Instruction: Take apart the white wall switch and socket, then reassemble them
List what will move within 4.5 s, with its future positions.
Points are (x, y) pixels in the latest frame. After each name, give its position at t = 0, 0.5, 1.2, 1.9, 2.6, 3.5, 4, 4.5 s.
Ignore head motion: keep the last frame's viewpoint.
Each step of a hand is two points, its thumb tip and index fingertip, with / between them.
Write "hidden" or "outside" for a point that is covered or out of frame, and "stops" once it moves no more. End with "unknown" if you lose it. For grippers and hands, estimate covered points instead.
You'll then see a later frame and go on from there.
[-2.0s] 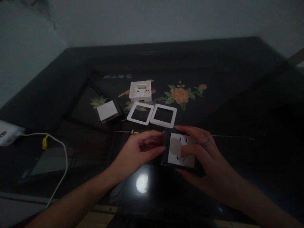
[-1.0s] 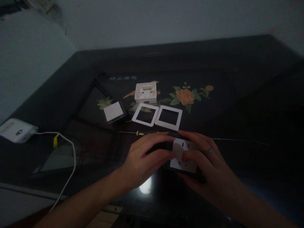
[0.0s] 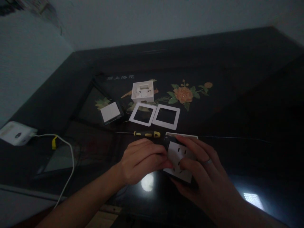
socket module with white face and dark back: (180, 161) (182, 158) (181, 161) (180, 158) (185, 150) (164, 155) (169, 169) (160, 154)
left hand: (172, 163)/(167, 161) (167, 157)/(169, 155) (170, 159)/(168, 156) (155, 142)/(154, 143) (139, 124)/(140, 121) (167, 160)/(170, 148) (175, 181)/(175, 158) (163, 157)/(162, 136)
right hand: (178, 168)/(177, 166) (180, 164)/(180, 162) (181, 168)/(177, 164) (182, 166)/(179, 160) (185, 160)/(186, 152) (188, 158)/(186, 156) unknown

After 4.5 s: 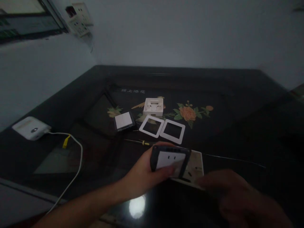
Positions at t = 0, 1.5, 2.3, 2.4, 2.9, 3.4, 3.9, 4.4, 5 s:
socket module with white face and dark back: (170, 162) (133, 103) (147, 99) (153, 99) (160, 104) (164, 107) (156, 122) (157, 125) (152, 122)
white mounting box: (191, 168) (191, 168) (191, 168) (191, 168) (188, 165) (187, 166) (187, 165) (172, 173) (138, 159)
left hand: (173, 166)/(172, 147) (132, 98)/(129, 95) (144, 102)/(149, 97) (146, 106)/(154, 102) (153, 113)/(160, 111) (147, 116)/(155, 114) (142, 126)/(147, 125) (142, 124)/(149, 122) (125, 119)/(129, 113)
right hand: (216, 187)/(215, 191) (201, 165)/(192, 161) (200, 169)/(190, 164) (200, 169)/(190, 164) (193, 180)/(189, 164) (194, 182)/(187, 164) (193, 182)/(187, 165) (179, 192)/(176, 169) (150, 163)/(149, 137)

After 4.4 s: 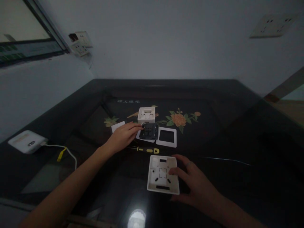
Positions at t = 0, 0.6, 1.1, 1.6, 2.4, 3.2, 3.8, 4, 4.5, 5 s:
white mounting box: (163, 174) (132, 160) (136, 163) (136, 163) (136, 161) (117, 151) (115, 153) stops
white square cover frame: (167, 136) (167, 136) hidden hidden (161, 128) stops
left hand: (136, 132)/(143, 130) (121, 128)/(125, 123) (127, 133)/(131, 126) (153, 136)/(162, 133) (130, 171)/(150, 158) (110, 163)/(134, 155) (188, 183)/(190, 183) (187, 187)/(187, 189) (184, 187)/(188, 185) (183, 191)/(186, 186)
right hand: (173, 195)/(169, 172) (144, 168)/(143, 144) (151, 134)/(152, 124) (149, 138)/(149, 125) (158, 137)/(159, 127) (168, 143)/(167, 135) (183, 163)/(169, 161) (179, 175)/(165, 163) (179, 169)/(162, 164) (177, 167)/(163, 166)

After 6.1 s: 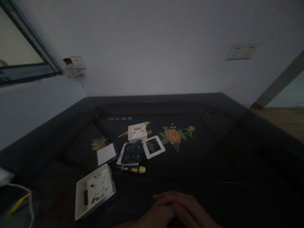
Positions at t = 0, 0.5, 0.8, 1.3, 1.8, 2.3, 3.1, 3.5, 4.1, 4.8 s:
socket module with white face and dark back: (132, 153) (132, 153) (132, 153) (132, 153) (132, 153) (132, 153) (132, 153) (132, 153) (130, 152) (163, 160)
white rocker switch with dark rim: (107, 155) (107, 155) (107, 155) (107, 155) (107, 155) (107, 155) (107, 155) (107, 155) (111, 153) (145, 157)
white mounting box: (95, 191) (95, 191) (95, 191) (95, 191) (95, 191) (95, 191) (95, 191) (95, 191) (104, 186) (139, 191)
white mounting box: (137, 132) (137, 132) (137, 132) (137, 132) (137, 132) (137, 132) (137, 132) (137, 132) (137, 132) (168, 137)
white square cover frame: (153, 146) (153, 146) (153, 146) (153, 146) (153, 146) (153, 146) (153, 146) (153, 146) (159, 143) (193, 155)
yellow and black screwdriver: (130, 169) (130, 169) (130, 169) (130, 169) (130, 169) (130, 169) (130, 169) (130, 169) (130, 169) (168, 180)
left hand: outside/(189, 226) outside/(189, 223) outside/(187, 227) outside outside outside/(187, 225) outside (107, 124)/(111, 124) (120, 130)/(121, 126) (160, 136)/(160, 131)
right hand: (173, 203)/(155, 204) (173, 203)/(156, 201) (172, 203)/(156, 203) (172, 205)/(157, 204) (172, 202)/(157, 203) (170, 200)/(157, 202) (171, 192)/(158, 200) (167, 172)/(163, 174) (131, 149)/(132, 139) (161, 160)/(161, 145)

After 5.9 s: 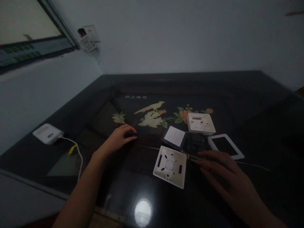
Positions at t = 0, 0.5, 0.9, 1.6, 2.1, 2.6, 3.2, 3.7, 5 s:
white mounting box: (171, 167) (170, 166) (171, 177) (171, 176) (172, 175) (172, 175) (171, 181) (177, 185) (181, 186)
yellow and black screwdriver: (193, 157) (193, 157) (193, 157) (193, 157) (193, 157) (193, 157) (193, 157) (193, 157) (203, 161)
left hand: (136, 137)/(136, 134) (151, 143)/(149, 143) (181, 155)/(183, 156) (172, 146)/(176, 149) (163, 151)/(167, 152) (164, 152)/(169, 152) (166, 158)/(169, 156) (169, 164)/(172, 164) (171, 165)/(173, 168)
right hand: (206, 169)/(197, 163) (189, 190)/(179, 180) (187, 200)/(184, 199) (186, 197)/(183, 196) (202, 179)/(195, 175) (194, 213)/(191, 214) (195, 197)/(185, 194) (197, 183)/(193, 182) (209, 165)/(204, 159)

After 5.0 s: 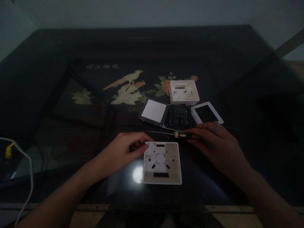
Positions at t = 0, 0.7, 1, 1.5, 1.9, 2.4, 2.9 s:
white rocker switch with dark rim: (154, 112) (154, 112) (154, 112) (155, 114) (156, 126) (171, 149) (157, 141)
yellow and black screwdriver: (185, 135) (212, 142) (215, 145) (217, 148) stops
left hand: (151, 145)/(154, 146) (137, 127)/(142, 124) (138, 122)/(144, 118) (155, 129)/(159, 101) (163, 145)/(157, 104) (176, 179)/(162, 120) (162, 147)/(142, 109)
right hand: (191, 137)/(186, 132) (218, 147)/(212, 139) (223, 146)/(219, 135) (207, 130)/(198, 125) (195, 142)/(185, 142) (188, 148)/(177, 157) (191, 149)/(182, 145)

